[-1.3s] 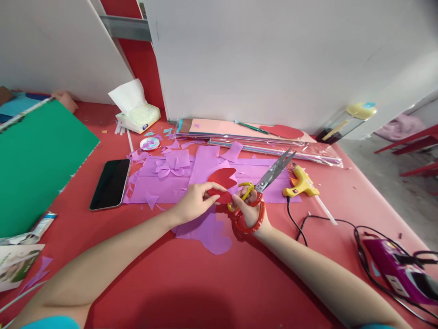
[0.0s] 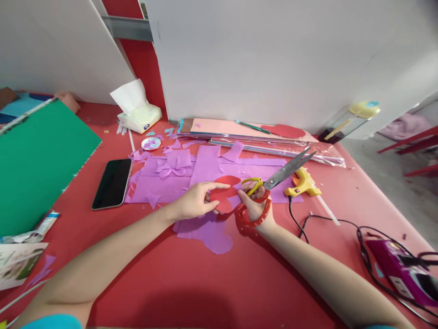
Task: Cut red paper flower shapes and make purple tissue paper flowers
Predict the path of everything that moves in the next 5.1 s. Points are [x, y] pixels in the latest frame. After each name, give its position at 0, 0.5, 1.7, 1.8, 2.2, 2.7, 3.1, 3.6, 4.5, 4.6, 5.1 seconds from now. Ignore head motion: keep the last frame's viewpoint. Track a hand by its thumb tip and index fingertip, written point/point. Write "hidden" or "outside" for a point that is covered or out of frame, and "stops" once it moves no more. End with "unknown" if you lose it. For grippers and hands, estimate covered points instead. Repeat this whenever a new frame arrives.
scissors with red and yellow handles: [266, 186] [246, 189] [233, 197] [232, 198] [233, 199] [235, 199] [234, 199] [234, 199] [231, 200] stops
red paper petal template: [225, 194] [198, 154] [195, 152] [196, 152] [204, 160] [206, 166] stops
folded purple tissue paper piece: [206, 166] [212, 151] [209, 135] [210, 136] [197, 140] stops
left hand: [219, 203]/[229, 187] [199, 171]/[200, 145] [200, 173]/[194, 143] [202, 175]/[196, 144] [206, 180]/[203, 153] [207, 183]/[207, 161] [207, 183]/[206, 160] [208, 184]/[203, 158] [204, 181]/[209, 155] stops
right hand: [239, 190]/[247, 192] [234, 197]/[235, 196] unknown

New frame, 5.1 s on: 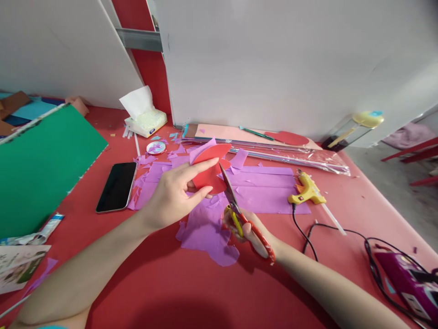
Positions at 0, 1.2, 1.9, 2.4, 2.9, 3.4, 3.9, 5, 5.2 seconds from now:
right hand: [245, 224]/[229, 230] [257, 230]/[222, 222] [255, 229]/[221, 223] [256, 228]/[228, 229] [252, 224]/[230, 232] [250, 228]/[221, 227] [247, 224]/[224, 229] [250, 227]/[224, 230] [240, 226]/[228, 233]

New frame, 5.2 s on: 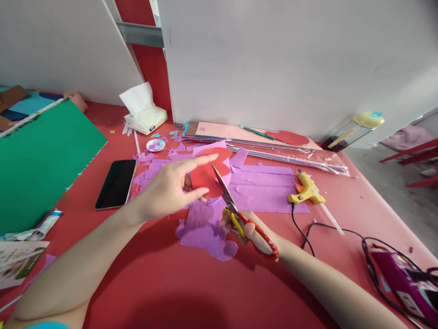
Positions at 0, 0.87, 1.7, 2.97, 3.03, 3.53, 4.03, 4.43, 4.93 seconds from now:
scissors with red and yellow handles: [231, 205] [230, 207] [229, 209] [230, 206] [231, 203] [255, 192] [266, 181] [263, 174] [248, 184]
red paper petal template: [209, 174] [213, 179] [213, 181] [199, 156] [198, 154] [227, 191] [226, 191] [230, 198] [227, 209]
folded purple tissue paper piece: [213, 145] [221, 151] [220, 155] [209, 162] [209, 159] [235, 198] [219, 174] [219, 176] [217, 184]
left hand: [207, 191]/[216, 156] [208, 195]/[220, 161] [208, 198]/[221, 164] [204, 175]/[200, 139] [202, 170]/[195, 135] unknown
right hand: [240, 224]/[228, 232] [253, 232]/[230, 233] [242, 235]/[230, 238] [253, 215]/[223, 232] [254, 210]/[224, 230] [240, 199]/[233, 199] [235, 188]/[249, 187] [238, 191]/[252, 185] [233, 203]/[243, 197]

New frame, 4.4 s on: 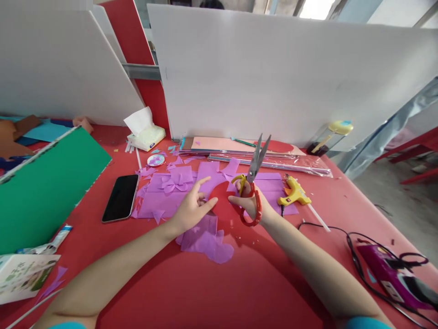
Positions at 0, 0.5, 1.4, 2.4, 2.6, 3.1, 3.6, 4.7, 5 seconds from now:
scissors with red and yellow handles: [249, 181] [238, 191] [240, 202] [238, 205] [237, 205] [237, 206] [236, 208] [230, 212] [229, 213]
red paper petal template: [223, 204] [221, 214] [205, 189] [209, 201] [207, 197] [209, 197] [210, 201] [214, 199] [213, 199]
folded purple tissue paper piece: [212, 185] [211, 192] [213, 178] [211, 183] [214, 186] [216, 187] [203, 181] [199, 180] [198, 180]
left hand: [217, 198]/[211, 179] [219, 210]/[205, 213] [202, 184]/[199, 186] [205, 195]/[202, 195] [206, 191]/[204, 192] [205, 191]/[202, 192] [206, 195]/[199, 190] [209, 192]/[199, 178] [210, 192]/[202, 193]
right hand: [229, 197]/[241, 191] [226, 209]/[234, 202] [237, 214]/[230, 206] [237, 218]/[230, 212] [238, 218]/[230, 214] [240, 220]/[228, 216] [244, 219]/[228, 220] unknown

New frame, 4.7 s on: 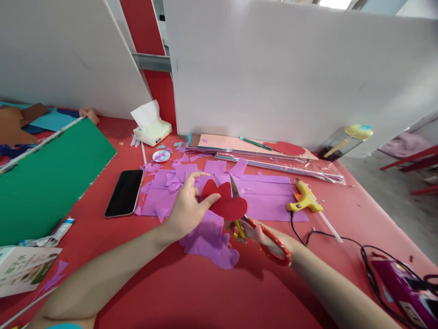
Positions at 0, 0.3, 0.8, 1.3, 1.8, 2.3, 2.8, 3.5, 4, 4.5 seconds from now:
scissors with red and yellow handles: [240, 216] [239, 217] [241, 217] [239, 218] [238, 221] stops
folded purple tissue paper piece: [208, 180] [207, 180] [204, 175] [204, 178] [208, 185] [209, 188] stops
left hand: [219, 193]/[208, 178] [220, 193]/[210, 193] [219, 191]/[211, 187] [220, 192]/[215, 183] [219, 199]/[217, 185] [220, 200]/[217, 188] stops

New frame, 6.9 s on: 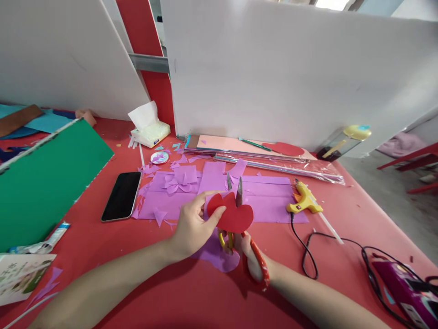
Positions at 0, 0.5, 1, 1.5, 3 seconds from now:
right hand: [246, 234]/[228, 245] [240, 234]/[227, 242] [245, 234]/[230, 246] [242, 232]/[232, 246] [232, 229]/[239, 253]

